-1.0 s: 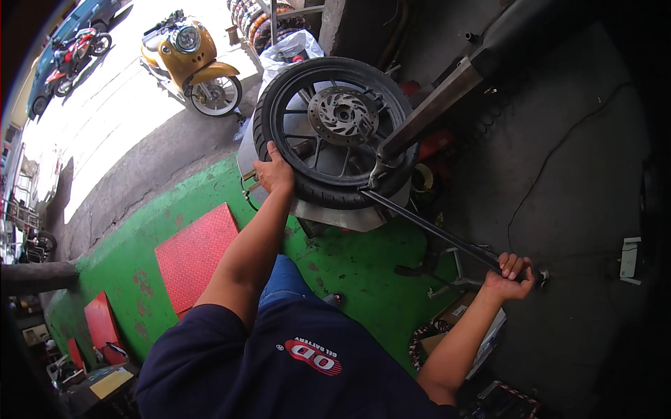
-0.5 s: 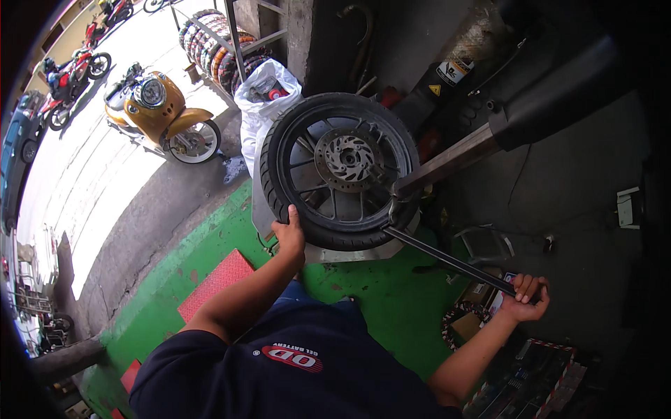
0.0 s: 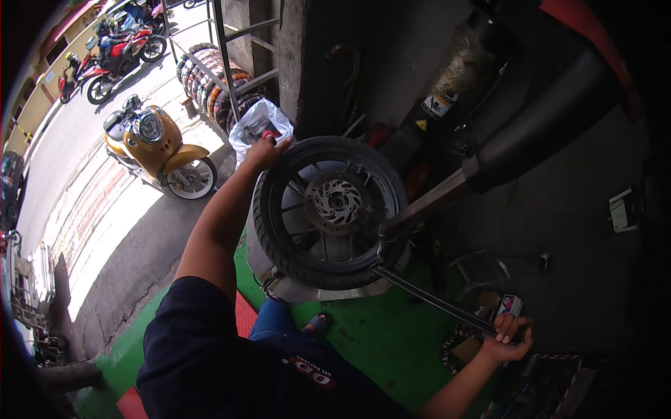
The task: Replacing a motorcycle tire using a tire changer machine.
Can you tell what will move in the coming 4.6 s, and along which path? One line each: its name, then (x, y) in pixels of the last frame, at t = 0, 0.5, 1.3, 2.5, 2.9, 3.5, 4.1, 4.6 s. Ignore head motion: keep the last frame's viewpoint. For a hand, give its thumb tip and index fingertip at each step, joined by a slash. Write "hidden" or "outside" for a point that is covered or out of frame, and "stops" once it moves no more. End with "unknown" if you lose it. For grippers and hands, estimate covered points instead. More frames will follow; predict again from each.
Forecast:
long metal tire lever: (442, 304) (439, 312) (437, 315) (431, 275) (422, 257) (334, 130) (270, 147) (248, 154)
motorcycle wheel with black tire and brake disc: (330, 212) (333, 209) (334, 214) (336, 212) (335, 218) (328, 225) (331, 222) (338, 220)
left hand: (289, 138)/(269, 140) (340, 144)/(318, 147) (338, 150)/(316, 152) (391, 144)/(382, 139) (286, 157)/(273, 161) (284, 161)/(270, 166) (282, 175)/(277, 172) (281, 169)/(275, 172)
right hand: (533, 328)/(524, 323) (534, 348)/(530, 331) (542, 352)/(535, 330) (554, 300)/(519, 282) (526, 255)/(488, 250) (306, 125)/(321, 144) (266, 126)/(277, 130) (248, 162)/(256, 160)

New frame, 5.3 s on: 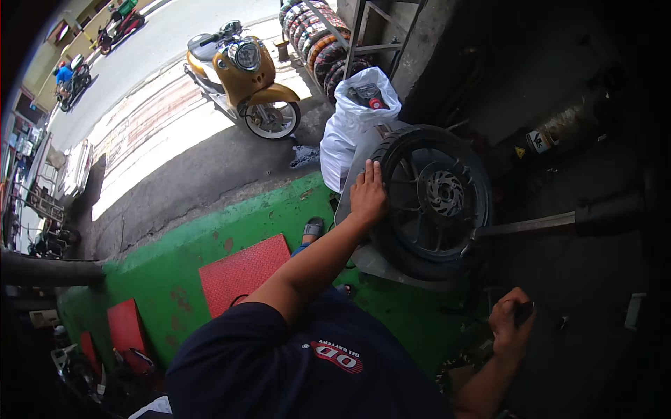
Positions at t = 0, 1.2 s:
long metal tire lever: (519, 312) (391, 358)
left hand: (383, 185)/(374, 163) (356, 181)/(352, 164)
right hand: (508, 301)/(503, 314) (406, 341)/(401, 345)

